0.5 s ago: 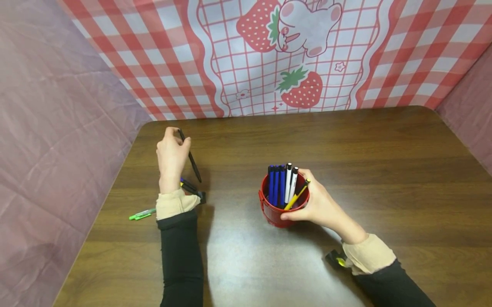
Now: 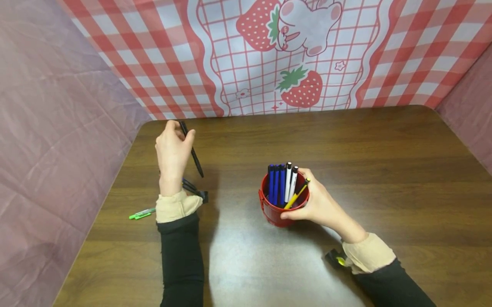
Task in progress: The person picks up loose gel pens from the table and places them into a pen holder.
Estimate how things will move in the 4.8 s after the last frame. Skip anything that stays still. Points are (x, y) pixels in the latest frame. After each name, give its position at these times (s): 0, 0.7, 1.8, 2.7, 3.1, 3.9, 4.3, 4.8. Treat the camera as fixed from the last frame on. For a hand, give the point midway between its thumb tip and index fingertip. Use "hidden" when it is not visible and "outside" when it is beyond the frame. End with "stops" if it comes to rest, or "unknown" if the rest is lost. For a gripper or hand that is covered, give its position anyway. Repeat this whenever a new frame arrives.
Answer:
black gel pen: (192, 149) (208, 146) (242, 156) (265, 163) (268, 170) (271, 180) stops
left hand: (192, 130) (210, 127) (249, 136) (272, 152) (276, 157) (280, 166) stops

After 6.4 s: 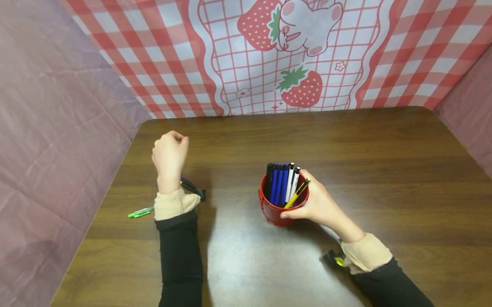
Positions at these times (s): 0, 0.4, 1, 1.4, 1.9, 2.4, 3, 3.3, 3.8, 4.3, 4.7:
blue gel pen: (183, 179) (183, 179) (183, 179) (182, 178) (182, 178) (181, 174) (179, 163) (181, 158) (195, 148) (212, 142) (232, 145)
left hand: (190, 138) (184, 152) (176, 163) (174, 164) (171, 161) (173, 161) (178, 152) (180, 146) (201, 138) (211, 124) (228, 125)

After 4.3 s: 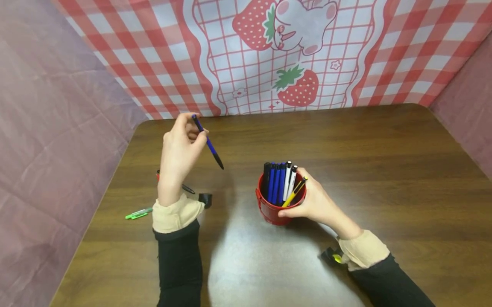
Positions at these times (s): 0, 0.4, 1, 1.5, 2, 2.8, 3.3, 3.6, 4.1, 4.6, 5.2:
blue gel pen: (208, 142) (227, 145) (262, 157) (272, 170) (275, 180) stops
left hand: (207, 124) (224, 125) (264, 143) (279, 153) (282, 165) (284, 171) (284, 169) (280, 161) (228, 131) (173, 135) (149, 175)

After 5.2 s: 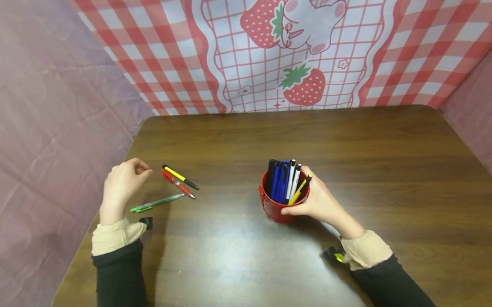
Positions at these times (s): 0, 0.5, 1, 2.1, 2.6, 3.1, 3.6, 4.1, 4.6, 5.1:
green gel pen: (158, 203) (158, 203) (160, 203) (165, 214) (164, 205) (186, 185) (220, 161) (267, 168) (271, 179) (273, 183)
left hand: (155, 170) (145, 193) (150, 196) (175, 190) (172, 178) (190, 168) (219, 142) (268, 148) (280, 165) (281, 172)

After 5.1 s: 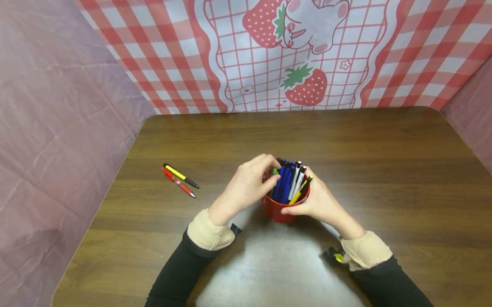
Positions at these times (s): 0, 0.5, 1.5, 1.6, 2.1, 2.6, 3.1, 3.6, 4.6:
left hand: (282, 172) (280, 166) (230, 136) (212, 134) (169, 160) (169, 173) (175, 178) (173, 180) (175, 172)

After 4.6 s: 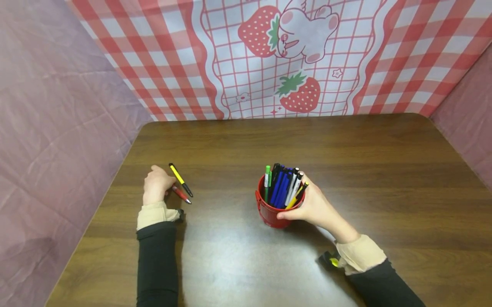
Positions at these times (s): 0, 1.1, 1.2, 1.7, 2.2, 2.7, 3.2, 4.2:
red gel pen: (176, 190) (161, 156) (161, 155) (178, 150) (194, 145) (226, 151) (257, 170) (271, 184)
left hand: (172, 177) (163, 155) (163, 153) (180, 144) (198, 140) (219, 137) (257, 155) (278, 178)

